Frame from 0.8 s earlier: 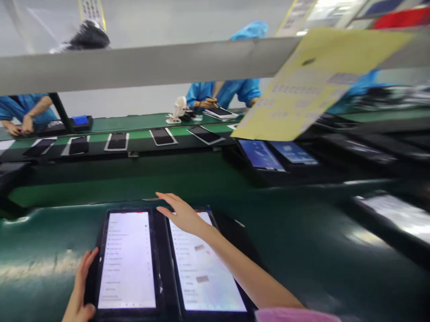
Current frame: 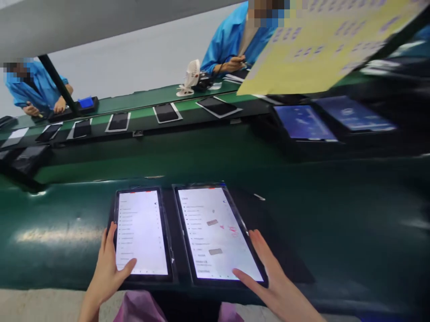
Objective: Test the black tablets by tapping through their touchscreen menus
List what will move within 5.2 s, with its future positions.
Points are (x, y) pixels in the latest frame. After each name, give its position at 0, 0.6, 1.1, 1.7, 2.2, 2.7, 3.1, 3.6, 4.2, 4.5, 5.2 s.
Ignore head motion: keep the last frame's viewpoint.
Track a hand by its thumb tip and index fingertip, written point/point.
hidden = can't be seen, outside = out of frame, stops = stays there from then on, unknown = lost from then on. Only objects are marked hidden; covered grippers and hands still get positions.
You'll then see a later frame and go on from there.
left hand: (129, 256)/(114, 226) (127, 253)/(112, 224) (126, 235)/(110, 212) (129, 245)/(113, 215) (125, 245)/(110, 217) (123, 240)/(110, 216) unknown
right hand: (239, 263)/(256, 234) (241, 256)/(250, 229) (240, 238)/(248, 217) (228, 245)/(249, 220) (236, 236)/(249, 217) (245, 232)/(246, 220) (244, 234)/(243, 221) (244, 236)/(243, 223) (242, 236)/(242, 223) stops

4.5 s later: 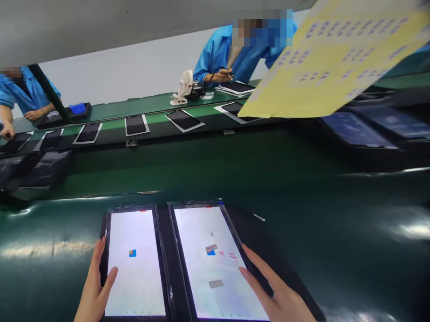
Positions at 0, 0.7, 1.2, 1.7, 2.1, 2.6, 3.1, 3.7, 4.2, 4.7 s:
right hand: (243, 269)/(242, 249) (242, 267)/(240, 248) (238, 266)/(237, 245) (239, 267)/(240, 244) (233, 249)/(242, 228) (230, 248)/(243, 226) (229, 250)/(241, 228) (227, 248)/(239, 227) (197, 247)/(187, 238) (211, 241)/(203, 231)

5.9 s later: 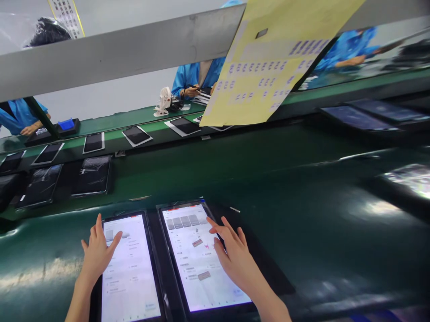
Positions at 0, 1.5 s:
right hand: (217, 239)/(206, 226) (225, 248)/(218, 244)

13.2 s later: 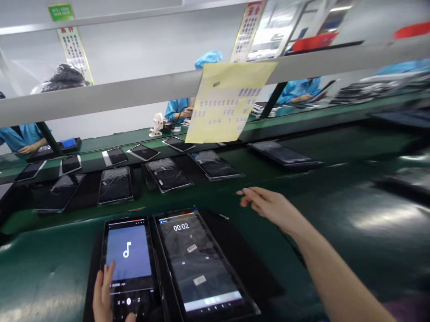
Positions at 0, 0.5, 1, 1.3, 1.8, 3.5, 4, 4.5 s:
black tablet with stickers on its screen film: (196, 262) (196, 262) (196, 262) (196, 262) (196, 262) hidden hidden (219, 283)
black adapter cable with silver USB drive: (208, 210) (208, 210) (206, 211) (206, 209) (240, 210) (256, 223) stops
black adapter cable with silver USB drive: (286, 237) (258, 233) stops
right hand: (245, 188)/(241, 192) (164, 208)/(171, 211) (162, 209)/(167, 212) (158, 203)/(164, 206) (218, 205)/(217, 205) unknown

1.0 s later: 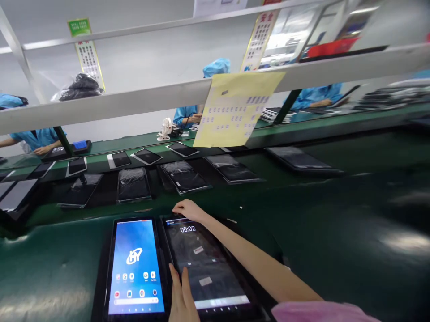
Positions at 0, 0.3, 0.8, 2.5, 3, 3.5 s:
black tablet with stickers on its screen film: (202, 264) (202, 264) (202, 264) hidden hidden (227, 286)
black adapter cable with silver USB drive: (215, 215) (216, 213) (252, 216) (269, 231) stops
left hand: outside/(183, 272) outside/(181, 270) (187, 293)/(168, 262) unknown
right hand: (170, 210)/(175, 214) (167, 204)/(172, 208) (228, 208)/(227, 209) unknown

